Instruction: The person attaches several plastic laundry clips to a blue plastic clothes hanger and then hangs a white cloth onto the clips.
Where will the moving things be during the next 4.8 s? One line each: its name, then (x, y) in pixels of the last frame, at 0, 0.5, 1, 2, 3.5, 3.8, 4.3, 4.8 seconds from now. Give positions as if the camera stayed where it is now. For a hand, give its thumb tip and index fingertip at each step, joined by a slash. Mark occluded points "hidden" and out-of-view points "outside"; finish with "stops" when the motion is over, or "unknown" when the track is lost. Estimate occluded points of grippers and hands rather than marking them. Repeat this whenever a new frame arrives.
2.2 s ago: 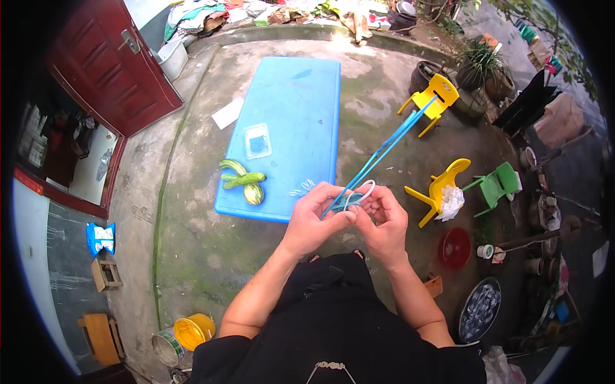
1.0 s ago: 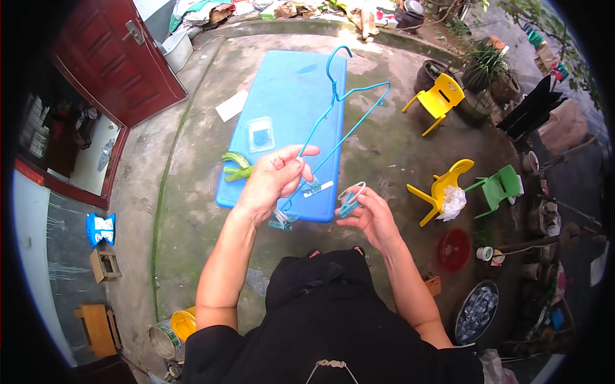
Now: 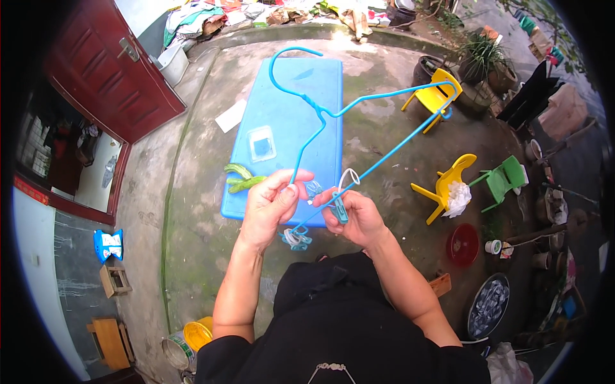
blue plastic clothes hanger: (322, 111) (321, 112) (344, 125) (333, 118) (392, 152) (375, 132) (385, 133) (351, 110)
teal laundry clip with white loop: (339, 207) (338, 227) (346, 205) (343, 203) (360, 199) (360, 194) (357, 194) (355, 200)
teal laundry clip with white loop: (299, 238) (302, 236) hidden hidden hidden hidden hidden (316, 245)
teal laundry clip with white loop: (290, 240) (295, 239) hidden hidden hidden hidden hidden (310, 249)
left hand: (296, 183)/(306, 173) (312, 195)/(311, 176) (323, 192)/(322, 184) (328, 192)/(324, 186) (340, 212)/(342, 194) (344, 199)/(336, 189) (342, 195)/(339, 182) (333, 193)/(334, 181)
right hand: (340, 200)/(319, 192) (338, 217)/(318, 204) (351, 201)/(348, 186) (358, 208)/(353, 198) (371, 207)/(383, 195) (376, 200)/(391, 191) (368, 201)/(362, 184) (369, 203)/(365, 188)

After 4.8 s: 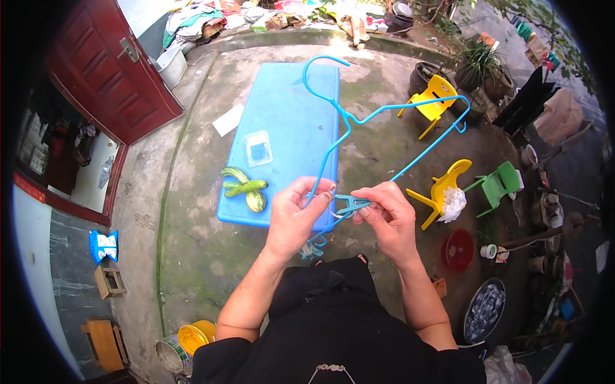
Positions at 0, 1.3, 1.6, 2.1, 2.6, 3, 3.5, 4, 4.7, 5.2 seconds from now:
blue plastic clothes hanger: (348, 116) (346, 128) (331, 125) (297, 137) (339, 163) (296, 125) (323, 137) (348, 141) (366, 147) (345, 137)
teal laundry clip with white loop: (351, 204) (336, 190) (336, 199) (339, 204) (352, 211) (350, 220) (354, 219) (343, 212) (346, 227) (349, 224)
left hand: (329, 197)/(330, 185) (323, 199)/(317, 178) (324, 208)/(325, 187) (330, 213)/(325, 207) (340, 219)/(337, 214) (333, 208)/(327, 205) (334, 213)/(330, 196) (332, 212)/(330, 205) (330, 232)/(333, 224) (334, 224)/(328, 221)
right hand: (365, 207)/(361, 193) (345, 204)/(346, 186) (344, 212)/(345, 193) (349, 217)/(350, 198) (360, 222)/(363, 205) (360, 227)/(360, 213) (362, 224)/(363, 210) (346, 229)/(345, 199) (363, 230)/(352, 211) (359, 234)/(351, 212)

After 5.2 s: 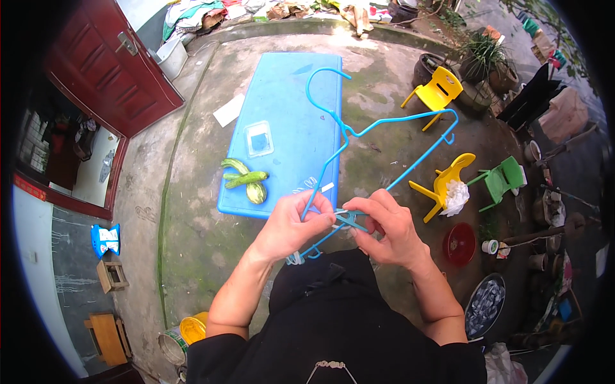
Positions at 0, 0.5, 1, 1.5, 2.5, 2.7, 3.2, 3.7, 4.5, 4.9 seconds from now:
blue plastic clothes hanger: (347, 130) (342, 140) (335, 105) (306, 92) (351, 67) (367, 69) (369, 59) (383, 61) (384, 86) (434, 79)
teal laundry clip with white loop: (350, 220) (339, 196) (343, 195) (322, 177) (310, 196) (322, 184) (354, 141) (362, 153) (348, 178) (391, 168)
teal laundry clip with white loop: hidden hidden hidden (294, 225) (299, 198) (315, 191) (342, 165) (327, 164) (338, 180) (376, 171)
teal laundry clip with white loop: hidden hidden hidden (289, 228) hidden hidden (282, 179) (288, 193) (311, 195) (364, 168)
left hand: (334, 219)/(329, 216) (338, 211)/(333, 208) (332, 184)/(327, 181) (306, 155)/(306, 171) (315, 114)/(326, 108) (324, 117)/(335, 110) (322, 109)/(336, 101) (331, 111)/(344, 108) (346, 124)/(355, 124) (399, 114)/(407, 114)
right hand: (360, 230)/(353, 208) (344, 212)/(349, 196) (353, 203)/(355, 193) (353, 188)/(346, 160) (314, 213)/(303, 183) (326, 193)/(318, 171) (342, 179)/(362, 138) (374, 161)/(377, 137) (386, 161)/(380, 156) (382, 176)/(384, 154)

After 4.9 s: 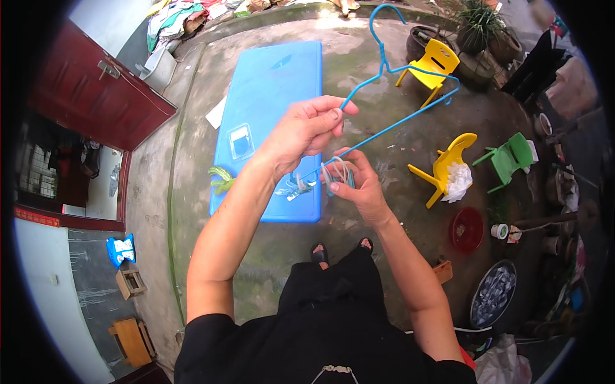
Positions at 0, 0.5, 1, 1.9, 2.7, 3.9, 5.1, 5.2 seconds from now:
blue plastic clothes hanger: (384, 63) (378, 63) (329, 113) (275, 187) (340, 216) (346, 215) (362, 166) (379, 158)
teal laundry clip with white loop: (346, 176) (395, 146) (364, 172) (307, 272) hidden hidden hidden hidden
teal laundry clip with white loop: (355, 193) (355, 193) (355, 193) (355, 193) (355, 193) (364, 193) (389, 192) (391, 193)
teal laundry clip with white loop: (329, 180) (354, 157) (345, 193) (302, 276) hidden hidden hidden hidden
teal laundry clip with white loop: (302, 186) (320, 178) (323, 220) (297, 279) hidden hidden hidden hidden
left hand: (340, 117)/(354, 113) (342, 113)/(354, 113) (316, 160)/(326, 161) (278, 205)/(286, 192) (339, 244)/(343, 244) (348, 234)/(350, 232) (387, 200)/(377, 187) (396, 208)/(385, 189)
right hand: (335, 186)/(338, 160) (391, 152)/(388, 139) (366, 146)/(363, 142) (348, 180)/(340, 180) (375, 214)/(372, 219) (376, 189)/(377, 185) (402, 186)/(406, 164) (404, 185)/(411, 160)

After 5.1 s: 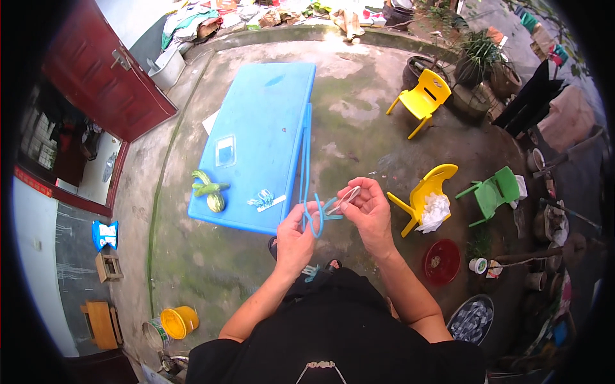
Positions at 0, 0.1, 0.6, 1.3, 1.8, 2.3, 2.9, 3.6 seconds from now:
blue plastic clothes hanger: (307, 182) (324, 176) (353, 187) (308, 180) (323, 188) (340, 195) (311, 186) (294, 186)
teal laundry clip with white loop: (332, 209) (334, 211) (331, 213) (316, 207) (320, 219) (324, 220) (335, 205) (346, 234)
left hand: (326, 216)/(320, 203) (336, 225)/(327, 206) (333, 224)/(327, 206) (309, 214)/(306, 209) (316, 228)/(314, 221) (321, 233)/(318, 217) (322, 215)/(310, 201) (293, 200)/(295, 196)
right hand: (343, 205)/(350, 184) (345, 203)/(355, 181) (344, 209)/(358, 184) (323, 214)/(332, 194) (326, 221)/(336, 190) (331, 229)/(340, 196) (336, 219)/(350, 197) (362, 225)/(347, 198)

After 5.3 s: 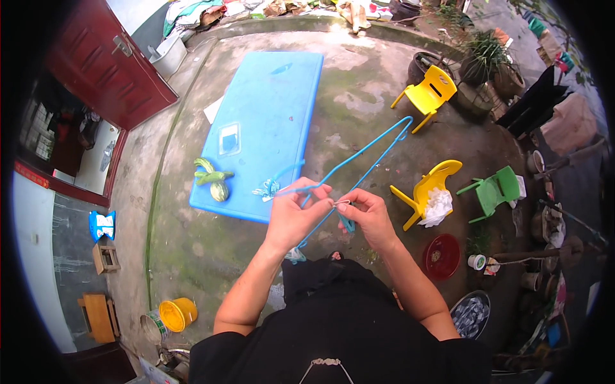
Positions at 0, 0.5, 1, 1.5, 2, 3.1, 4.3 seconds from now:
blue plastic clothes hanger: (320, 184) (299, 182) (313, 174) (306, 170) (313, 170) (327, 174) (324, 180)
teal laundry clip with white loop: (346, 221) (356, 206) (365, 191) (368, 191) (375, 196) (371, 196) (363, 182)
left hand: (324, 193)/(322, 191) (329, 196)/(329, 189) (345, 193)/(345, 188) (335, 180)/(336, 177) (345, 190)/(342, 184) (359, 194)/(355, 187) (360, 189)/(351, 181)
right hand: (342, 207)/(341, 204) (368, 208)/(357, 185) (370, 201)/(365, 177) (366, 203)/(368, 178) (378, 207)/(384, 187) (375, 205)/(383, 187) (361, 195)/(384, 181)

